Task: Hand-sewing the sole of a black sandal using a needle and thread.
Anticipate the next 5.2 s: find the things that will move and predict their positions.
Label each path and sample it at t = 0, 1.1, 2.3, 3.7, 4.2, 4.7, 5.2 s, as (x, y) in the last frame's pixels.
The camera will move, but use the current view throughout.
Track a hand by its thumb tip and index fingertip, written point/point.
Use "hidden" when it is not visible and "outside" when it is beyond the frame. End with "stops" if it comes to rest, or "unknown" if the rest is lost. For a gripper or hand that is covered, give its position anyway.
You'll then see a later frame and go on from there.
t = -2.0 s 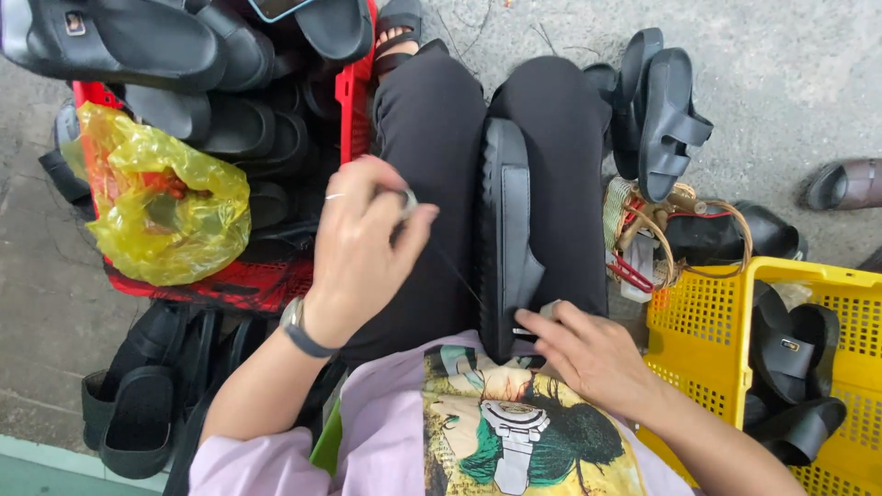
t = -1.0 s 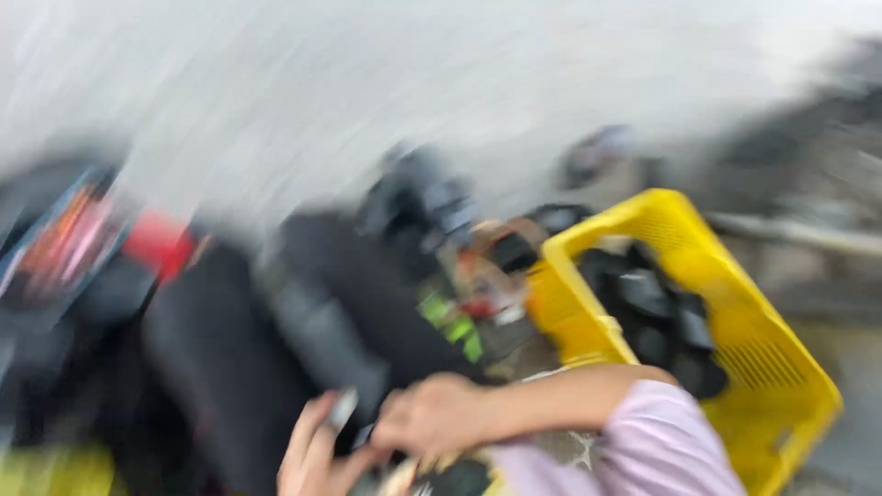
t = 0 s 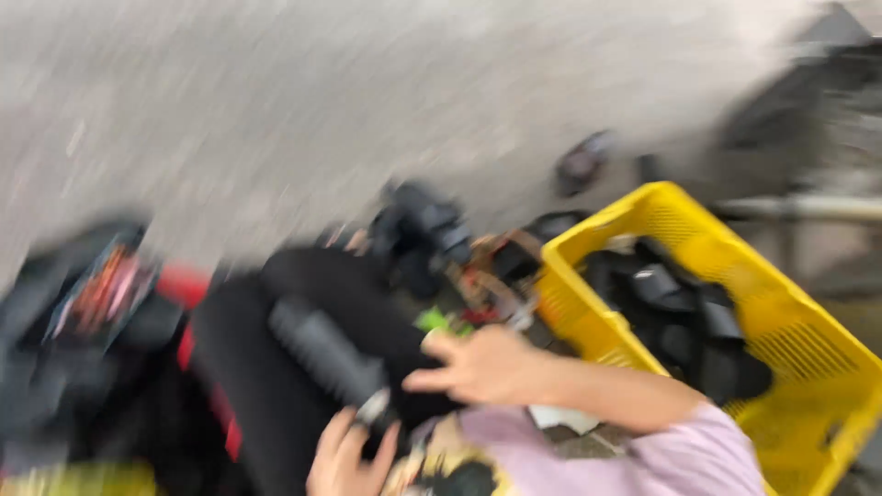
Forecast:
black slide sandal: (328, 355) (343, 353) (339, 352) (329, 352) (295, 345) (298, 352) (296, 354)
sewing awl needle: hidden hidden hidden hidden (399, 398) (379, 388) (361, 401)
black sewing thread: hidden (411, 376) hidden (396, 377) (352, 392) (302, 408) (294, 422)
left hand: (390, 426)/(368, 418) (388, 439)/(350, 448) (382, 419)/(333, 384) (381, 430)/(362, 440) (294, 385)/(325, 385) (271, 401)/(245, 387) (367, 409)/(326, 395)
right hand: (444, 397)/(402, 401) (519, 241)/(509, 240) (416, 383)/(378, 387) (499, 252)/(483, 267) (408, 397)/(395, 400) (411, 373)/(369, 382) (391, 389)/(376, 384)

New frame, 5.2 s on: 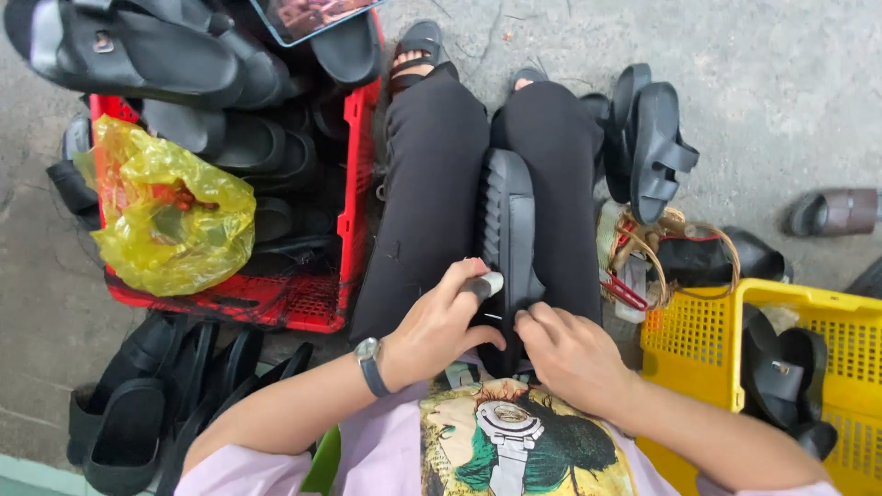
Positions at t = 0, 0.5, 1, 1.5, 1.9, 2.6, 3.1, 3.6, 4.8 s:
sewing awl needle: (496, 317) (501, 318) (524, 339) (539, 325) (535, 331) (497, 307) (500, 307) (523, 342) (521, 304)
black sewing thread: (451, 309) (432, 312) (414, 314) hidden hidden hidden (396, 302) (407, 306) hidden
left hand: (504, 335)/(477, 292) (486, 335)/(467, 319) (509, 349)/(477, 363) (495, 334)/(482, 342) (464, 185)/(465, 228) (504, 327)/(473, 288) (495, 323)/(471, 310) (507, 345)/(477, 355) (460, 283)/(451, 228)
right hand: (533, 330)/(524, 316) (534, 342)/(521, 319) (565, 354)/(545, 340) (551, 358)/(544, 302) (542, 334)/(527, 319) (532, 322)/(522, 306) (543, 327)/(520, 307) (572, 349)/(556, 330) (564, 314)/(522, 296)

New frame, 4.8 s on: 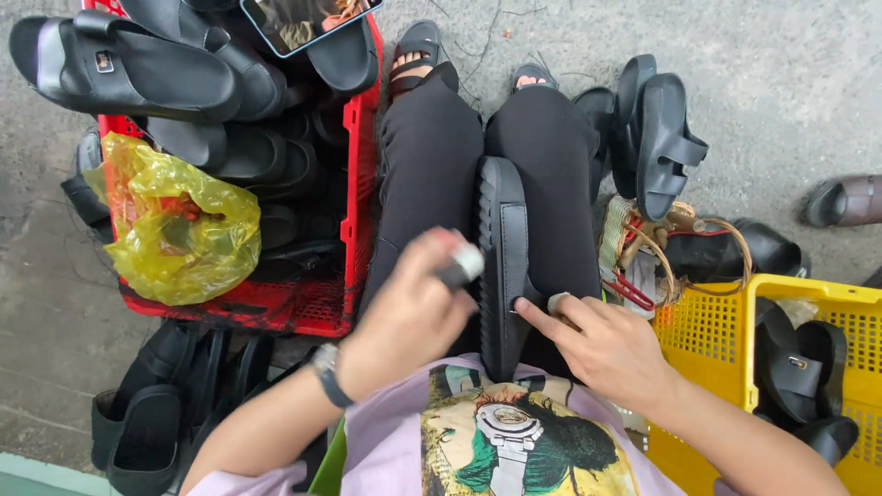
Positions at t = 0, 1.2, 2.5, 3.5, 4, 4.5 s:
sewing awl needle: (521, 313) (499, 314) hidden (498, 305) hidden hidden
left hand: (458, 294)/(447, 239) (498, 330)/(476, 315) (488, 219)/(504, 240) (502, 337)/(456, 323) (495, 316)/(488, 301) (510, 350)/(474, 359)
right hand: (564, 322)/(522, 304) (537, 333)/(520, 313) (548, 336)/(533, 327) (526, 326)/(527, 305) (582, 332)/(537, 304) (697, 349)/(667, 323)

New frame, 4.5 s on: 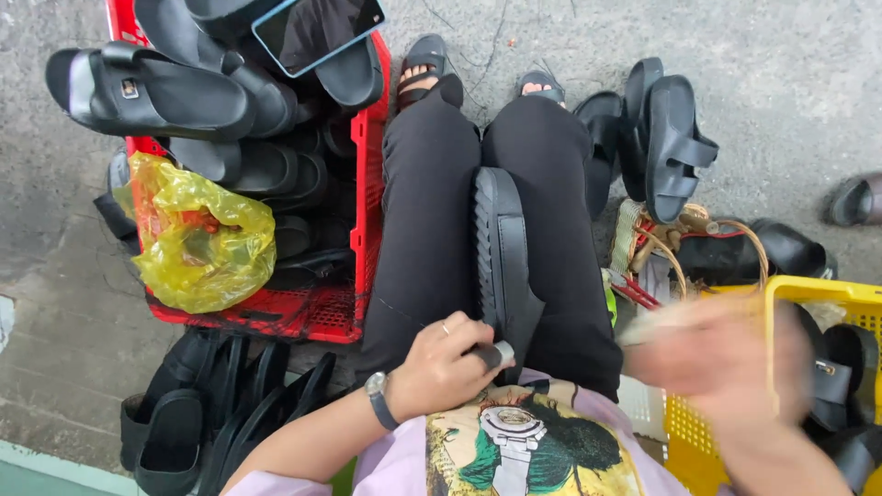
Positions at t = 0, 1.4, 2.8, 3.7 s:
sewing awl needle: hidden (523, 309) (498, 303) (565, 303)
black sewing thread: (402, 313) (550, 268) (540, 269) (436, 301)
left hand: (508, 354)/(472, 363) (505, 331)/(467, 295) (485, 323)/(480, 298) (561, 326)/(545, 313)
right hand: (690, 352)/(659, 326) (569, 318)/(525, 299) (531, 322)/(511, 295) (585, 321)/(577, 299)

